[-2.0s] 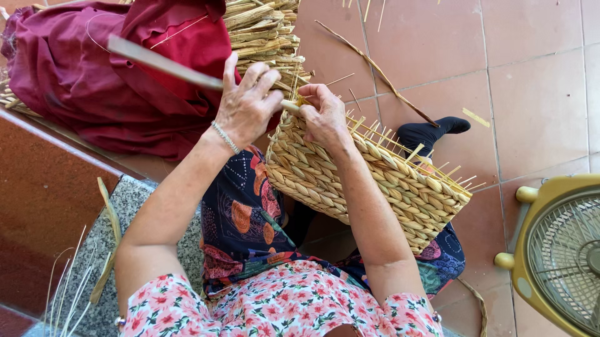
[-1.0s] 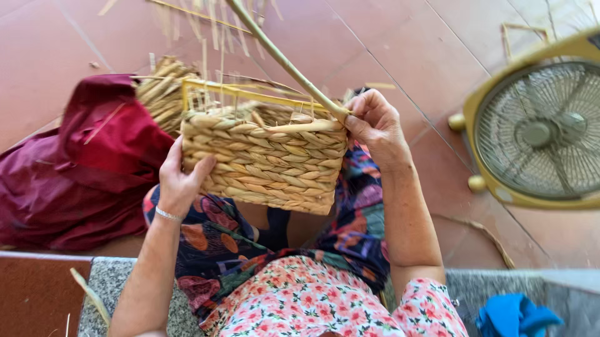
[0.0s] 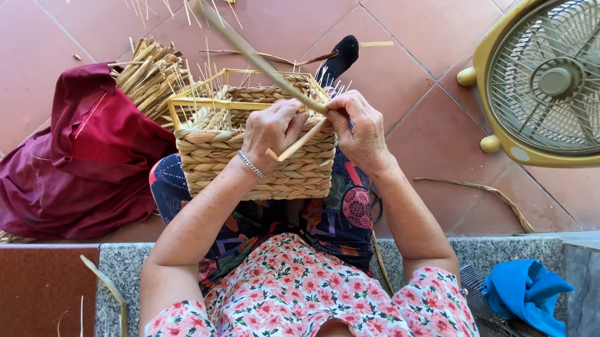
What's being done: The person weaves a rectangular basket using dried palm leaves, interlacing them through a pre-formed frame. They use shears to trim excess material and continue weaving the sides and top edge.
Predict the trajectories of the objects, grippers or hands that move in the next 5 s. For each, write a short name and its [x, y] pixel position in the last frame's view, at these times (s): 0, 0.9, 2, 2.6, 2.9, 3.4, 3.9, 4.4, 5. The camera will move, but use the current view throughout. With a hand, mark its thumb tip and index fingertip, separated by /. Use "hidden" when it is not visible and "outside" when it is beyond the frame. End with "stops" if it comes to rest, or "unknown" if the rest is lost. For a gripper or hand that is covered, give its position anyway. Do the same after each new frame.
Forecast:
pale greenish dried leaf strand: [262, 66] [266, 131] [240, 141] [247, 136] [250, 134] [250, 130] [248, 137] [245, 137] [223, 138]
left hand: [305, 117]/[301, 109] [264, 137]/[260, 132] [306, 128]/[294, 111] [295, 101]/[299, 96] [299, 124]/[308, 122] [271, 110]/[261, 118] [281, 118]/[285, 118] [267, 131]/[270, 128] [270, 127]/[271, 116]
right hand: [328, 110]/[333, 105] [319, 114]/[324, 118] [314, 141]/[312, 115] [289, 149]/[304, 122] [287, 146]/[303, 123] [319, 131]/[327, 105] [314, 128]/[320, 105] [334, 126]/[340, 110] [326, 133]/[329, 126]

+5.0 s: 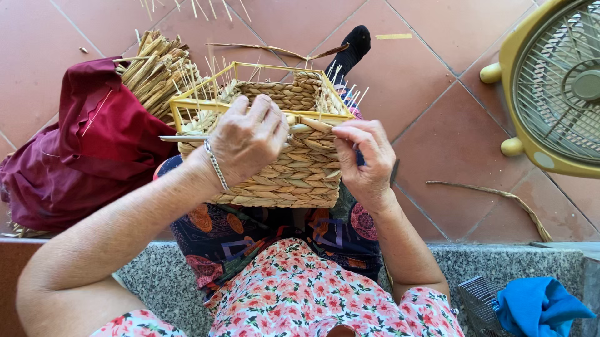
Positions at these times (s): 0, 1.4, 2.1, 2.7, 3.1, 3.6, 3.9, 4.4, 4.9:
pale greenish dried leaf strand: [225, 139] [243, 120] [356, 109] [363, 113] [359, 116] [351, 117] [343, 120] [341, 118] [317, 139]
left hand: [275, 127]/[276, 115] [288, 117]/[288, 114] [298, 110]/[317, 118] [326, 120]/[334, 108] [322, 115]/[336, 106] [322, 128]/[331, 120] [330, 122]/[327, 128] [318, 102]/[329, 87] [300, 145]/[298, 138]
right hand: [335, 135]/[338, 129] [316, 142]/[328, 146] [308, 153]/[321, 154] [315, 152]/[325, 153] [315, 153]/[324, 156] [316, 161]/[324, 160] [314, 167]/[323, 165] [324, 144]/[320, 134] [319, 143]/[317, 139]

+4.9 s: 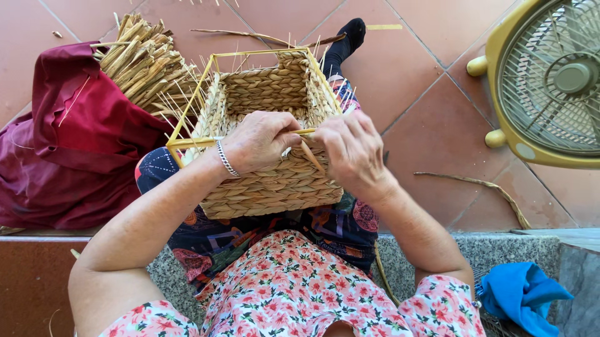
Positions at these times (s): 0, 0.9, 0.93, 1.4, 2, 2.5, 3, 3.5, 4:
rectangular woven basket: [262, 139] [260, 143] [259, 144] [258, 140] [258, 144] [256, 145] [257, 143] [242, 140] [262, 134]
pale greenish dried leaf strand: [319, 134] [311, 116] [311, 115] [295, 118] [315, 127] [311, 126] [317, 118] hidden hidden
left hand: [300, 140]/[297, 132] [296, 127]/[299, 118] [296, 127]/[298, 118] [295, 125]/[298, 120] [290, 119]/[293, 115] [292, 140]/[307, 111] [310, 127]/[314, 106] [303, 100]/[299, 93] [76, 74]/[77, 71]
right hand: [321, 137]/[319, 134] [320, 117]/[319, 113] [319, 117]/[319, 114] [294, 97]/[298, 82] [327, 131]/[341, 136] [313, 134]/[316, 127] [328, 111]/[336, 113] [322, 116]/[329, 121] [343, 117]/[348, 123]

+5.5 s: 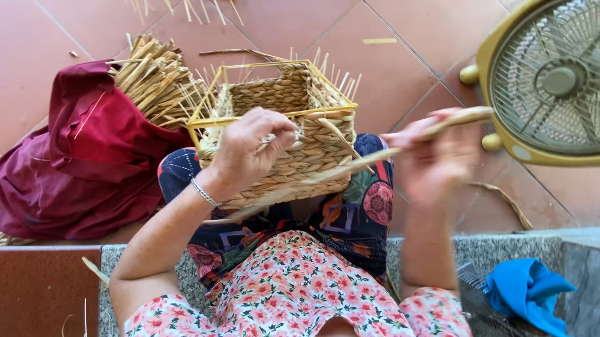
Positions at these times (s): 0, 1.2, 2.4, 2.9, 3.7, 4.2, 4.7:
rectangular woven basket: [274, 136] [289, 129] [295, 134] [295, 134] [294, 139] [294, 139] [295, 129]
thick tan dried leaf strand: [361, 161] [414, 127] [399, 138] [402, 142] [417, 140] [416, 140] [376, 133]
left hand: [294, 140]/[292, 127] [330, 109]/[332, 100] [326, 100]/[334, 104] [333, 121]/[342, 119] [343, 122]/[342, 123] [348, 114]/[344, 119] [342, 125]/[339, 122]
right hand: [456, 123]/[443, 115] [346, 122]/[349, 109] [348, 137]/[351, 133] [346, 136]/[349, 129] [358, 123]/[359, 117] [359, 120]/[359, 120] [389, 114]/[389, 119]

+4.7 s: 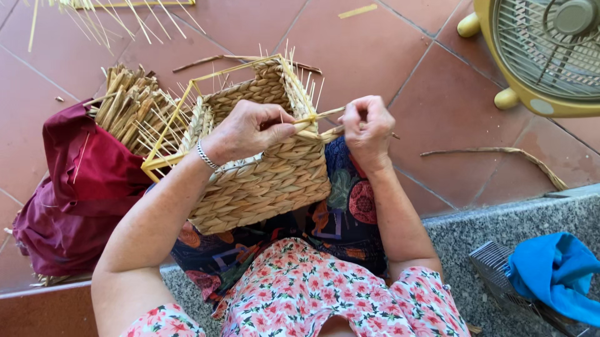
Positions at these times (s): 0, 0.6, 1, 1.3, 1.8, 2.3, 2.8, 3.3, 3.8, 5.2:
rectangular woven basket: [246, 148] [210, 158] [218, 155] [224, 143] [229, 140] [227, 142] [191, 174] [219, 158] [248, 157] [246, 153]
thick tan dried leaf strand: [336, 133] [292, 136] hidden hidden hidden hidden hidden [333, 132] [333, 132] [404, 143]
thin brown dried leaf strand: hidden hidden hidden hidden [141, 125] [140, 124] [76, 101] [410, 136] [319, 112] [313, 117]
left hand: [294, 133]/[294, 128] [95, 122]/[104, 113] [97, 147]/[101, 144] [154, 150]/[153, 141] [146, 146]/[145, 145] [142, 137]/[139, 136] [69, 147]/[79, 144] [262, 192]/[260, 168] [291, 124]/[297, 115] [313, 116]/[293, 120]
right hand: [353, 104]/[354, 109] [312, 123]/[320, 108] [287, 120]/[296, 110] [298, 122]/[312, 104] [305, 121]/[320, 99] [304, 123]/[318, 103] [253, 148]/[252, 141] [538, 84]/[506, 79] [327, 115]/[325, 107] [314, 113]/[318, 110]

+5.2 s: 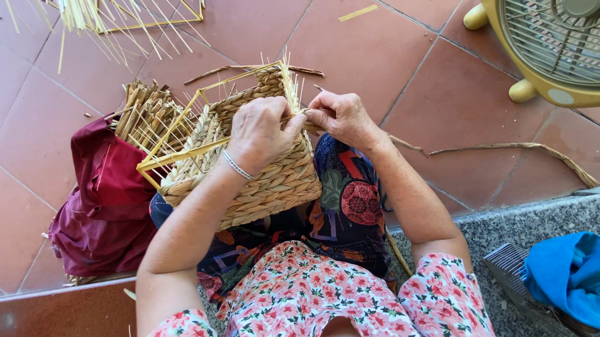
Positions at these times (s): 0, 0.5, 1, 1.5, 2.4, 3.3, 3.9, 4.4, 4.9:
rectangular woven basket: [239, 154] [242, 150] [272, 124] [263, 141] [231, 143] [246, 146] [247, 148] [243, 148] [259, 144]
thick tan dried leaf strand: [394, 139] [288, 95] [254, 93] [247, 122] [243, 130] [260, 157] [194, 157] [234, 170] [241, 171]
thin brown dried leaf strand: [305, 117] [277, 119] [241, 138] [238, 163] [235, 176] [239, 178] [209, 155] [234, 163] [226, 148]
left hand: [303, 116]/[284, 121] [222, 110]/[220, 122] [167, 116]/[169, 115] [179, 144]/[177, 142] [199, 166]/[195, 150] [195, 150]/[189, 151] [205, 146]/[210, 141] [208, 148]/[200, 145] [212, 140]/[204, 135]
right hand: [307, 114]/[311, 110] [346, 98]/[348, 99] [346, 83]/[355, 81] [326, 94]/[338, 88] [205, 152]/[191, 146] [213, 158]/[220, 153] [210, 161]/[209, 155] [214, 140]/[225, 135] [224, 148]/[239, 146]

